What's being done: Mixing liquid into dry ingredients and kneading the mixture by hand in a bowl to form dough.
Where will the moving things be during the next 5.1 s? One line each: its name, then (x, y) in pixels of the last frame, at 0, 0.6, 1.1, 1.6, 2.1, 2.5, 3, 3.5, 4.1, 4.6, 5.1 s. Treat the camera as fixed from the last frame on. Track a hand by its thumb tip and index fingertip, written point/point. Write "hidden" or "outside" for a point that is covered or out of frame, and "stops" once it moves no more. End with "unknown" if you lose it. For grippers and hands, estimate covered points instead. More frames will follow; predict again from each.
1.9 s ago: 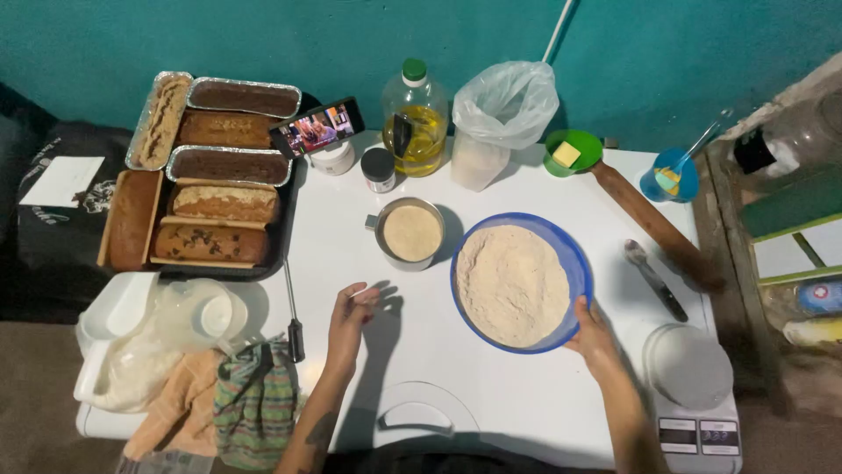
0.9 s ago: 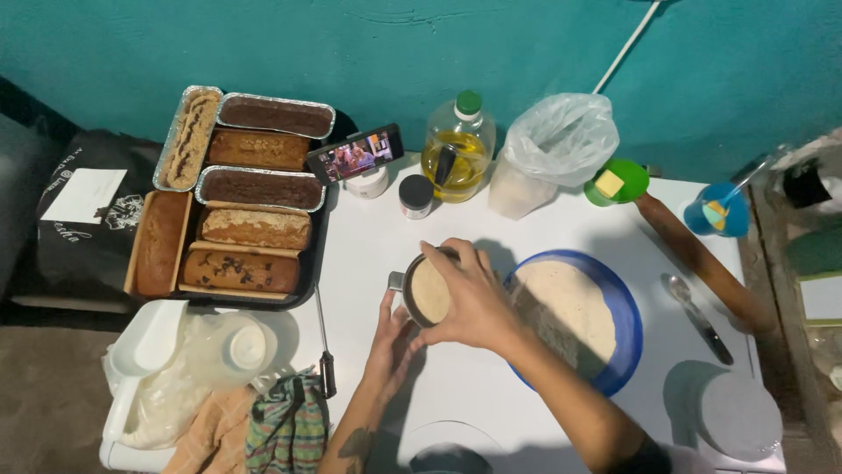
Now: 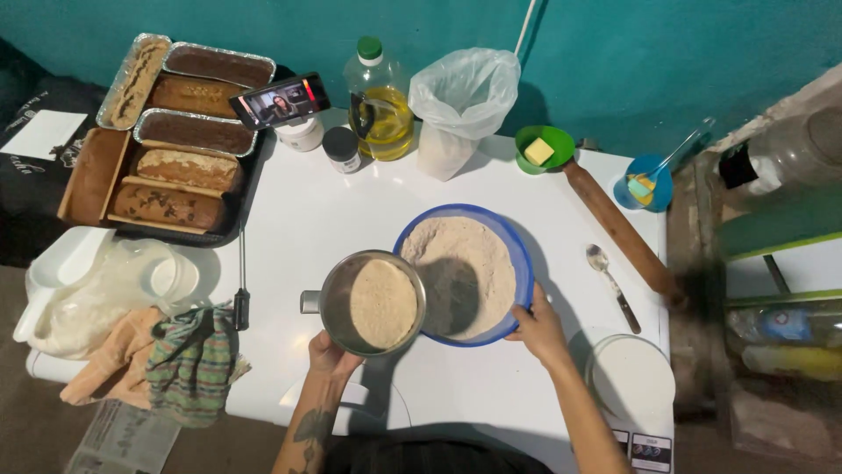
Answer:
steel mug: (371, 303) (355, 311) (356, 315) (356, 315) (354, 314) (354, 312) (360, 311) (418, 308) (462, 313) (459, 305) (449, 304)
blue mixing bowl: (464, 275) (449, 308) stops
left hand: (326, 335)/(358, 293) (313, 343)/(317, 280) (328, 350)/(325, 277) (335, 347)/(322, 279) (331, 348)/(317, 277) (337, 346)/(316, 275) (358, 348)/(328, 269) (418, 358)/(392, 262) (466, 356)/(480, 287) (464, 353)/(471, 281) (461, 350)/(457, 278)
right hand: (512, 308)/(523, 277) (501, 340)/(509, 307) (501, 336)/(509, 317) (505, 327)/(511, 310) (472, 354)/(470, 349) (456, 363)/(453, 357) (423, 367)/(418, 355) (452, 346)/(439, 356) (498, 341)/(461, 341) (495, 340)/(458, 339) (486, 330)/(453, 332)

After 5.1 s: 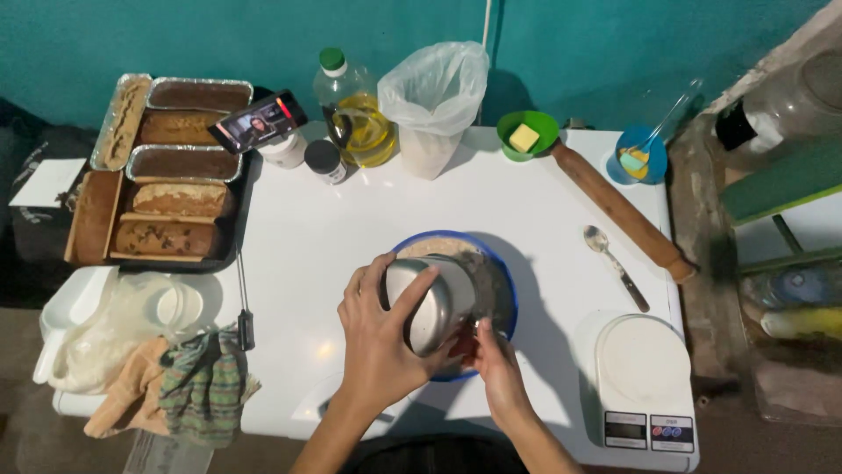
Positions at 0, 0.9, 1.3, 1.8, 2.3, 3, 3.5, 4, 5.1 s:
steel mug: (430, 302) (368, 292) (362, 279) (380, 297) (381, 272) (351, 267) (302, 281) (311, 281) (289, 276)
left hand: (454, 345)/(436, 274) (360, 320)/(338, 241) (296, 288)/(348, 262) (337, 272)/(370, 268) (357, 274)/(366, 215) (315, 278)/(334, 253) (274, 278)/(325, 264) (271, 284)/(318, 289) (263, 276)/(287, 281)
right hand: (488, 321)/(456, 326) (491, 343)/(471, 329) (491, 343)/(480, 314) (442, 275)/(422, 266) (444, 348)/(433, 330) (451, 320)/(441, 284) (428, 349)/(433, 300) (448, 310)/(449, 306) (446, 309)/(449, 305)

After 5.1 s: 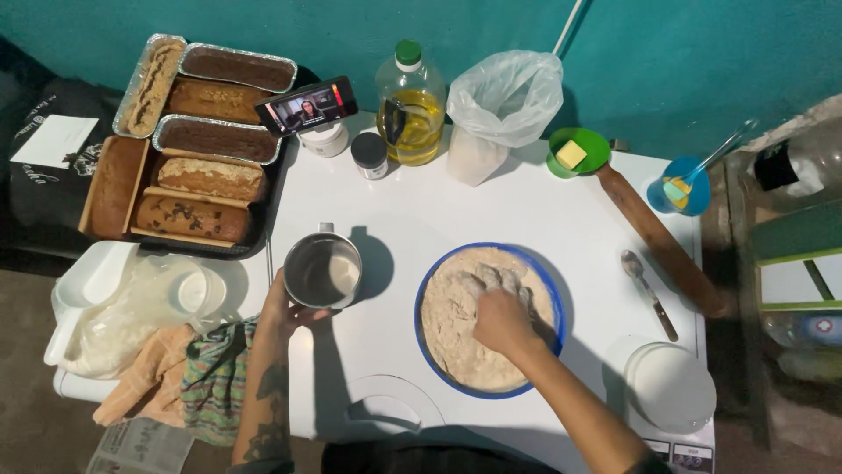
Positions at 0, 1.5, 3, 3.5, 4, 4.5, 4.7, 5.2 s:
steel mug: (322, 270) (332, 254) stops
left hand: (290, 265)/(310, 272) (426, 316)/(419, 289) (428, 318)/(426, 293) (451, 357)/(431, 328) stops
right hand: (485, 321)/(486, 317) (495, 329)/(472, 308) (502, 329)/(499, 325) (474, 306)/(480, 257) (476, 329)/(471, 298) (492, 332)/(479, 322) (488, 329)/(485, 318) (507, 327)/(502, 324)

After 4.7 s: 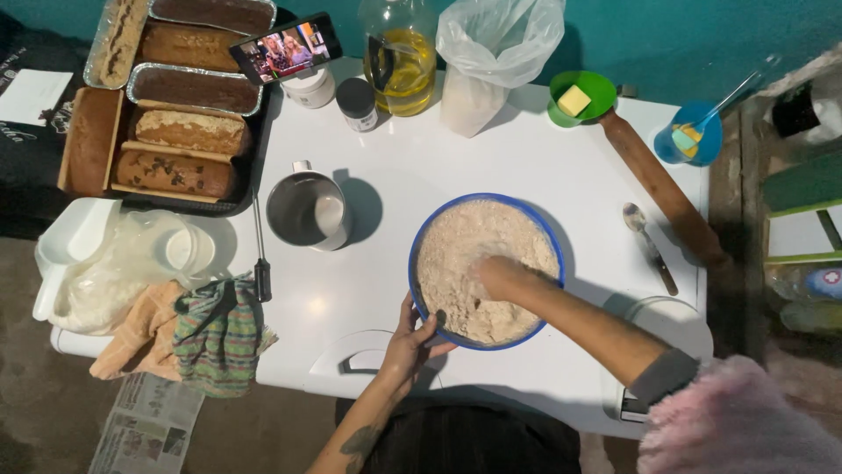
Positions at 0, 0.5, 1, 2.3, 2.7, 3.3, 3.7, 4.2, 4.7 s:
right hand: (479, 291)/(476, 281) (499, 289)/(494, 286) (495, 293)/(491, 271) (481, 323)/(441, 290) (460, 300)/(449, 295) (481, 287)/(472, 283) (475, 298)/(470, 280) (482, 334)/(456, 312) (468, 285)/(467, 279)

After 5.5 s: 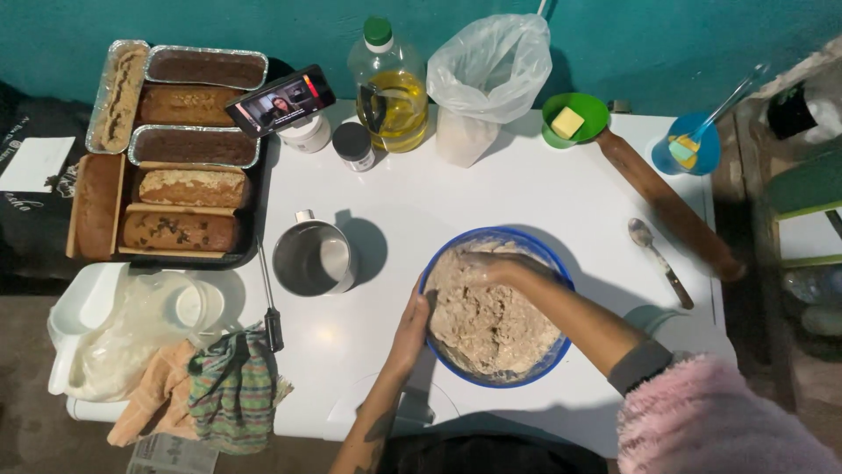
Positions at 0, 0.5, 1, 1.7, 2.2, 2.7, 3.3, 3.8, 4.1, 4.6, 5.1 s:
left hand: (421, 295)/(426, 273) (419, 298)/(425, 276) (422, 298)/(426, 275) (422, 306)/(425, 283) (424, 319)/(418, 293) (415, 312)/(417, 281) stops
right hand: (476, 304)/(470, 274) (517, 341)/(512, 337) (502, 306)/(496, 303) (505, 320)/(487, 301) (486, 263)/(489, 254) (482, 340)/(482, 314) (499, 303)/(484, 296) (495, 313)/(482, 305) (498, 305)/(478, 275) (503, 353)/(495, 333) (481, 311)/(469, 301)

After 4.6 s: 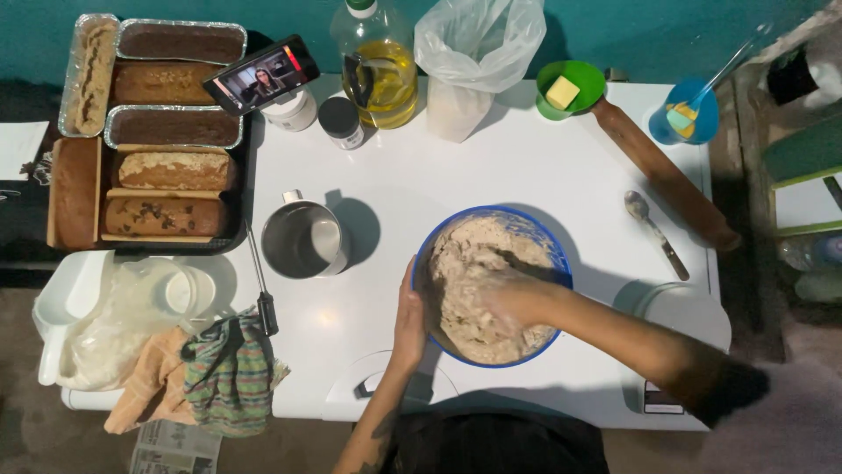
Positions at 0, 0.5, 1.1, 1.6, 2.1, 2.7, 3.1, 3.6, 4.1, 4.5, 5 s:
left hand: (411, 292)/(416, 259) (413, 289)/(412, 258) (413, 289)/(413, 259) (416, 279)/(416, 253) (414, 249)/(425, 229) (417, 248)/(428, 228) (414, 250)/(425, 229) (418, 251)/(424, 230) (422, 227)/(436, 214) (424, 227)/(435, 212) (422, 270)/(416, 247)
right hand: (498, 327)/(489, 308) (475, 287)/(463, 277) (480, 284)/(470, 275) (469, 263)/(467, 236) (503, 323)/(488, 315) (504, 311)/(484, 290) (483, 281)/(474, 276) (458, 254)/(448, 232) (498, 331)/(479, 313) (464, 283)/(446, 264) (512, 309)/(520, 272)

